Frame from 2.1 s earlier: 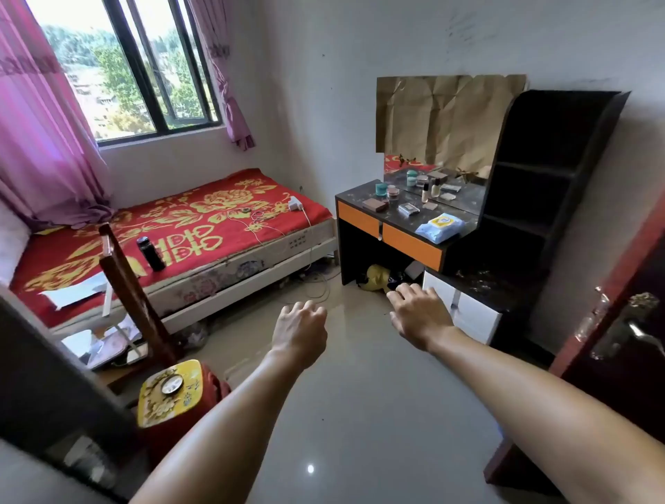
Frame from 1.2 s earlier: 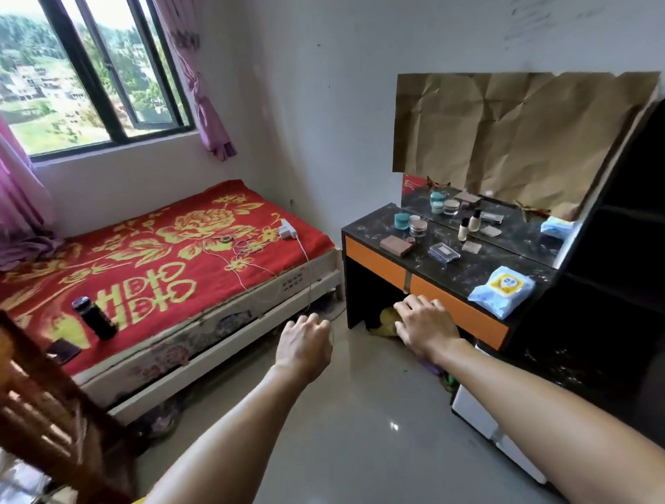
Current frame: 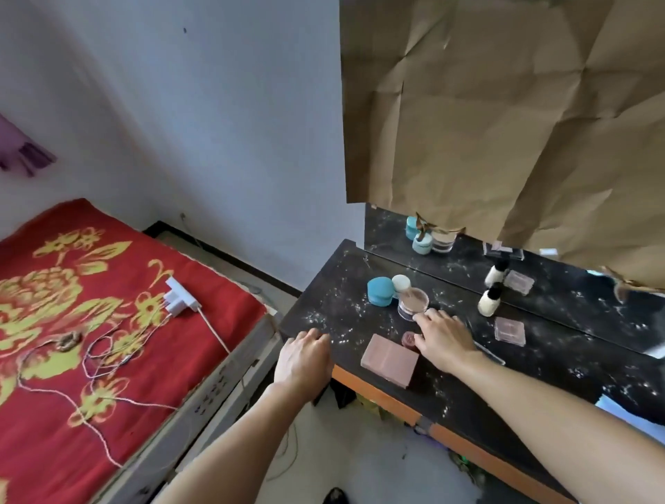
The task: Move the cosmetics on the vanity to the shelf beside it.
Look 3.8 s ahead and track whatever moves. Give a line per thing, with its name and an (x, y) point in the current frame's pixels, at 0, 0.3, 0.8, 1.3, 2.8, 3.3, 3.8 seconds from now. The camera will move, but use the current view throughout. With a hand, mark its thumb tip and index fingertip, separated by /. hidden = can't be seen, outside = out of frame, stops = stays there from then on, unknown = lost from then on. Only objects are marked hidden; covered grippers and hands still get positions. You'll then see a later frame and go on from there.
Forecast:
teal jar: (380, 291) (380, 291) (380, 291) (375, 289) outside outside outside
clear round powder jar: (412, 303) (412, 303) (410, 299) (425, 299) outside outside outside
left hand: (327, 349)/(326, 347) (347, 306)/(344, 304) (380, 299)/(387, 276) (374, 298)/(381, 276) outside outside outside
right hand: (415, 330)/(415, 316) (412, 313)/(417, 292) (405, 311)/(417, 286) (414, 315)/(433, 292) outside outside outside

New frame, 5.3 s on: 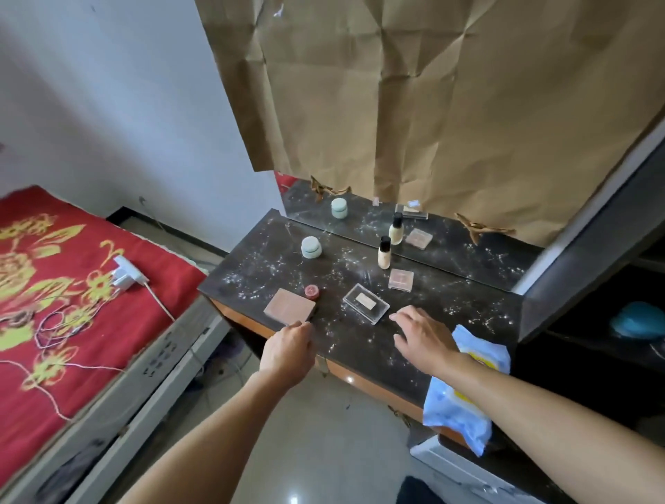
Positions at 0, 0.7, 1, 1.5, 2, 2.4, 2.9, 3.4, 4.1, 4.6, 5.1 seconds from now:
small white-lidded jar: (311, 247) (311, 247) (311, 247) (323, 246) (327, 248) (409, 308) (564, 359) (585, 334) (609, 303) (609, 305) hidden
foundation bottle with black cap: (384, 253) (384, 253) (384, 253) (384, 253) (389, 257) (467, 359) (655, 501) outside outside (624, 331) (602, 298)
left hand: (310, 336)/(310, 337) (264, 265)/(262, 269) (288, 248)/(294, 239) (318, 250)/(329, 245) (326, 256)/(335, 241) (405, 319)/(424, 300) (544, 375)/(580, 366) (582, 340)/(608, 321) (591, 344)/(597, 310) (563, 323)/(554, 307) (567, 291)/(560, 290)
right hand: (397, 331)/(392, 315) (315, 277)/(310, 271) (332, 264)/(332, 260) (367, 257)/(383, 257) (379, 252)/(381, 265) (459, 351)/(463, 366) (615, 480)/outside outside outside (613, 338)/(617, 339) (585, 305)/(599, 308)

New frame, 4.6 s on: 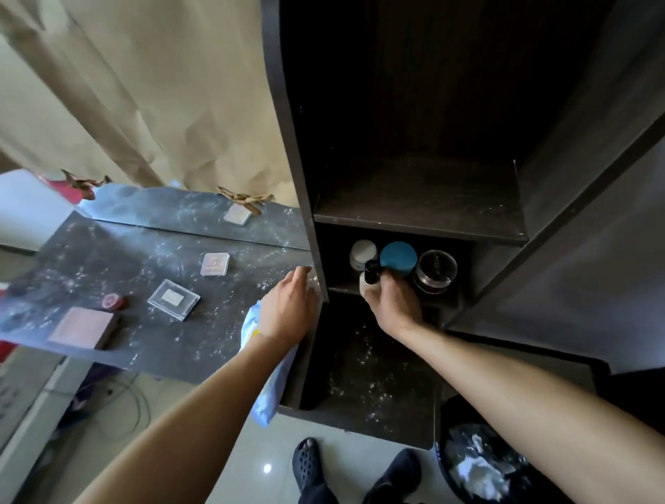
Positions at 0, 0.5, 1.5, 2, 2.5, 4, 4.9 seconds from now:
foundation bottle with black cap: (370, 277) (359, 249) (359, 257) stops
clear rectangular case with label: (173, 299) (173, 299) (173, 299) (173, 299) (170, 294) (464, 306) (472, 170)
left hand: (309, 285)/(307, 270) (308, 253)/(307, 252) (137, 369)/(136, 372) (93, 302)/(96, 293) (116, 290)/(116, 287) (398, 230)/(404, 194) (418, 182)/(418, 166)
right hand: (365, 286)/(374, 285) (349, 258)/(365, 257) (215, 334)/(222, 319) (155, 301)/(170, 281) (160, 305)/(179, 286) (471, 306)/(475, 321) (451, 200)/(468, 185)

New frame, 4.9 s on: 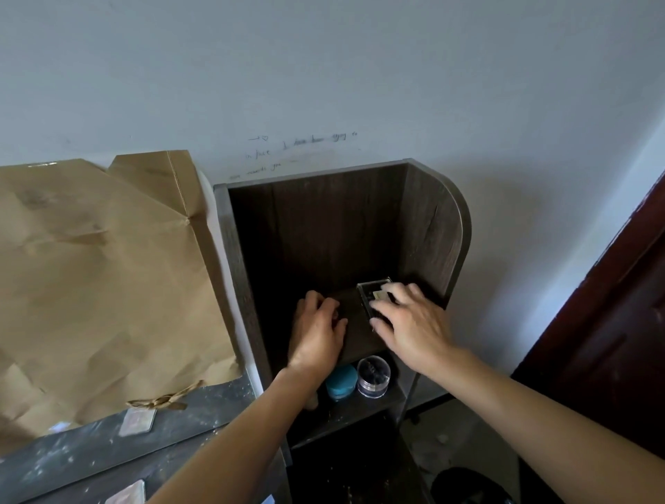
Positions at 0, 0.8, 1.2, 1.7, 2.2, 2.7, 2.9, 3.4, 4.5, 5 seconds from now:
pink square palette box: outside outside outside outside outside outside outside outside (327, 364) (322, 331)
small clear pink blush case: (127, 495) (127, 495) (127, 495) (127, 495) (127, 495) outside outside outside (445, 460) (405, 329)
left hand: (343, 317)/(337, 306) (348, 296)/(357, 287) (292, 403)/(294, 389) outside outside outside outside outside (348, 392)/(325, 358) (347, 350)/(326, 317)
right hand: (374, 323)/(377, 307) (398, 337)/(391, 314) (363, 403)/(354, 396) outside outside outside/(106, 494) outside/(113, 485) outside (443, 457)/(442, 429) (396, 352)/(400, 305)

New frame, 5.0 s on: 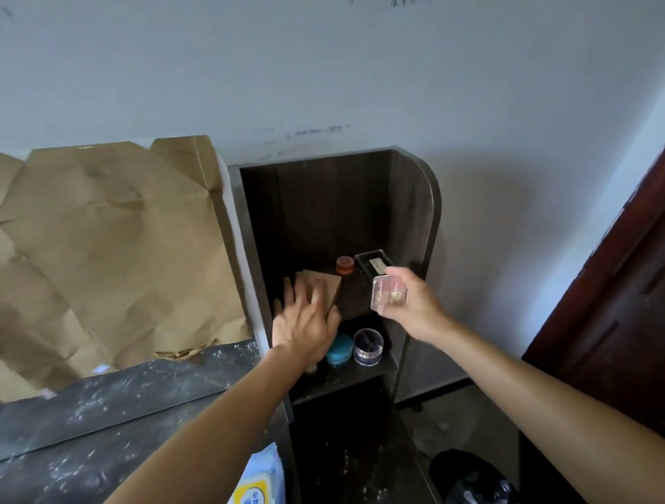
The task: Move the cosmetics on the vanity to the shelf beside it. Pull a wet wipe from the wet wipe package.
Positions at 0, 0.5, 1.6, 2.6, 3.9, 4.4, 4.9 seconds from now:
pink square palette box: (317, 292) (308, 288) (323, 306) stops
small clear pink blush case: (389, 293) (357, 289) (349, 286) (349, 286) hidden hidden hidden
blue wet wipe package: (258, 482) (258, 482) (258, 482) outside (336, 263) (330, 271) (331, 272)
left hand: (337, 306)/(320, 281) (307, 332)/(313, 302) (274, 429)/(263, 407) outside (317, 290)/(309, 258) (314, 304)/(306, 277) (311, 301)/(306, 283)
right hand: (379, 310)/(384, 271) (352, 296)/(344, 273) (345, 325)/(334, 318) (259, 464)/(273, 459) (379, 251)/(372, 256) (341, 279)/(333, 250) (340, 274)/(335, 258)

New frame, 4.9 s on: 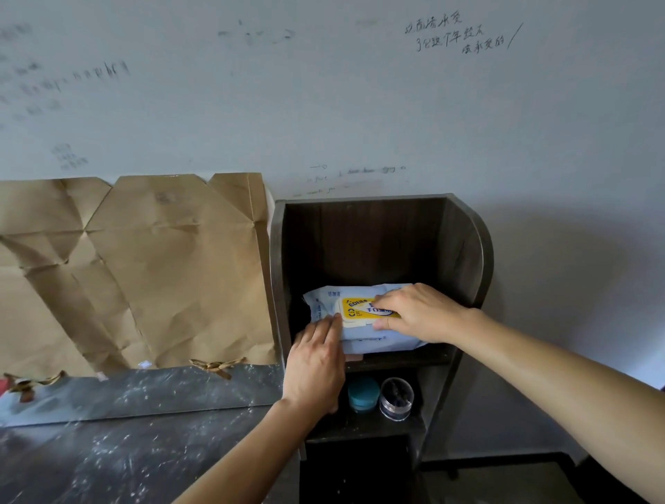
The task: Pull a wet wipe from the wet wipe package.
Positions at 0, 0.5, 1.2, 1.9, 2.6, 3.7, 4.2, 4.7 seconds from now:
blue wet wipe package: (364, 316) (376, 318) (379, 318) (378, 319) (376, 319) (373, 316) (369, 318) (369, 322)
white wet wipe: hidden hidden hidden (368, 303) (384, 286) (440, 366) (412, 374) (381, 384)
left hand: (336, 346)/(335, 324) (344, 322)/(338, 324) (378, 305)/(363, 305) (346, 304)/(341, 312) (345, 307)/(340, 316) (346, 307)/(357, 289) (349, 341)/(355, 325) (350, 392)/(346, 388)
right hand: (371, 322)/(370, 302) (386, 256)/(393, 262) (378, 294)/(387, 304) (372, 304)/(367, 301) (403, 262)/(395, 263) (418, 311)/(405, 301) (410, 326)/(381, 305) (394, 367)/(390, 343)

